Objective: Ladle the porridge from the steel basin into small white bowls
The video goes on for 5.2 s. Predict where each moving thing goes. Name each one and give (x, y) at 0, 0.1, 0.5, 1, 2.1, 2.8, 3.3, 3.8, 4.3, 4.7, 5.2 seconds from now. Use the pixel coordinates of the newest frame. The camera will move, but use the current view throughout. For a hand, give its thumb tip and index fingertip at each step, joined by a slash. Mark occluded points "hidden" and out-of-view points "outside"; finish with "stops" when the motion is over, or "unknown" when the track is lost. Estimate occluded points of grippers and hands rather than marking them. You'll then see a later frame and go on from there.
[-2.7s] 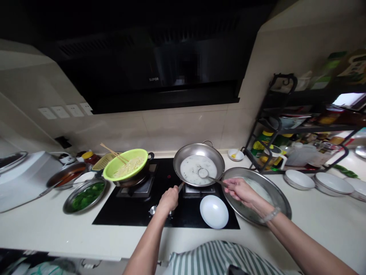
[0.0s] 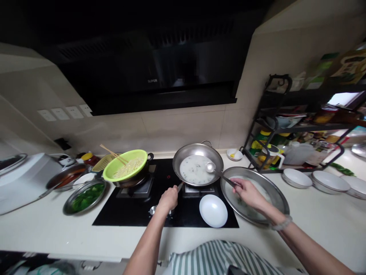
long-handled steel ladle: (222, 176) (218, 173) (211, 176) (216, 178) (219, 179) (261, 196) (275, 197) (220, 173) (211, 173) (213, 175) (216, 178)
right hand: (234, 187)/(228, 182) (229, 185)/(223, 180) (221, 183)/(216, 180) (226, 183)/(224, 182) (232, 187)/(228, 183) (279, 211)/(272, 206) (287, 219)/(280, 208) (232, 186)/(226, 179) (219, 179)/(215, 176) (224, 181)/(221, 178) (228, 185)/(225, 181)

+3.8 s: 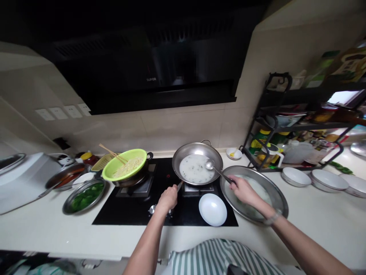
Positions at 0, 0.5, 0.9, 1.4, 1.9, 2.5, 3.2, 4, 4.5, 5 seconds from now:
long-handled steel ladle: (220, 173) (211, 172) (212, 174) (215, 177) (224, 178) (264, 198) (251, 185) (211, 172) (215, 175) (217, 178)
right hand: (232, 185)/(225, 178) (219, 178)/(214, 175) (223, 180)/(220, 177) (228, 184)/(224, 180) (243, 189)/(238, 183) (279, 217)/(271, 210) (269, 205)/(265, 196) (220, 178)/(216, 176) (225, 181)/(224, 178) (229, 184)/(227, 181)

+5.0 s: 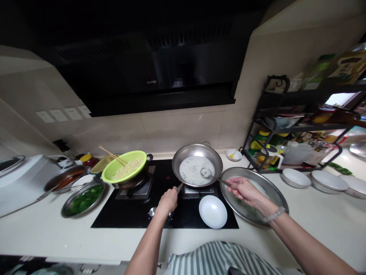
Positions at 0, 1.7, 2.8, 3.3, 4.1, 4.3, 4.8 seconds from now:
long-handled steel ladle: (217, 180) (264, 204) (191, 164) (190, 170) (194, 169) (203, 169) (232, 185)
left hand: (172, 200)/(176, 193) (181, 198)/(177, 183) (182, 173)/(183, 178) (185, 176)/(186, 178) (185, 174)/(187, 171) (193, 175)/(196, 173) (221, 189)/(224, 190)
right hand: (229, 186)/(227, 183) (280, 225)/(277, 218) (253, 226)/(249, 216) (262, 235)/(255, 225) (272, 240)/(273, 235) (274, 228)/(280, 226) (274, 223)/(279, 218)

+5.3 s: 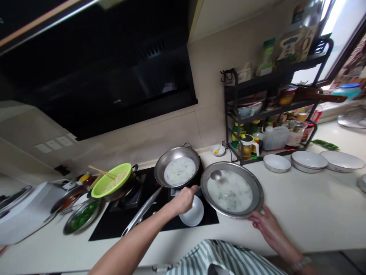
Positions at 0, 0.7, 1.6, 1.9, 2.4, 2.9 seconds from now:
long-handled steel ladle: (206, 182) (171, 177) (170, 177) (173, 173) (201, 182) (210, 182)
left hand: (189, 198)/(197, 193) (166, 184)/(166, 185) (163, 181)/(163, 179) (164, 180)/(165, 177) (190, 187)/(193, 186) (194, 199)/(201, 192)

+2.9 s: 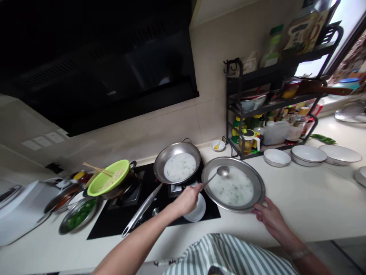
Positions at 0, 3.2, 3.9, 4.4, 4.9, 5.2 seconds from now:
long-handled steel ladle: (212, 178) (170, 169) (165, 179) (168, 175) (187, 175) (203, 184)
left hand: (196, 196)/(203, 188) (165, 178)/(168, 179) (161, 182)/(157, 183) (158, 181)/(159, 178) (174, 182)/(178, 178) (191, 191)/(196, 192)

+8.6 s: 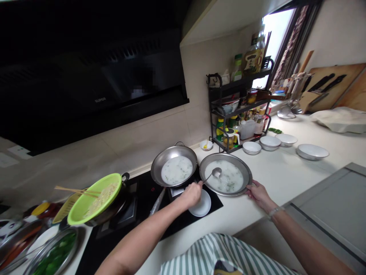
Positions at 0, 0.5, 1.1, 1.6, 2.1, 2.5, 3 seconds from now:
long-handled steel ladle: (209, 177) (188, 165) (174, 174) (171, 173) (172, 174) (176, 171) (203, 176)
left hand: (196, 193)/(202, 186) (184, 175)/(185, 175) (171, 178)/(170, 178) (166, 178)/(165, 177) (166, 179)/(165, 177) (169, 176)/(169, 174) (193, 184)/(198, 182)

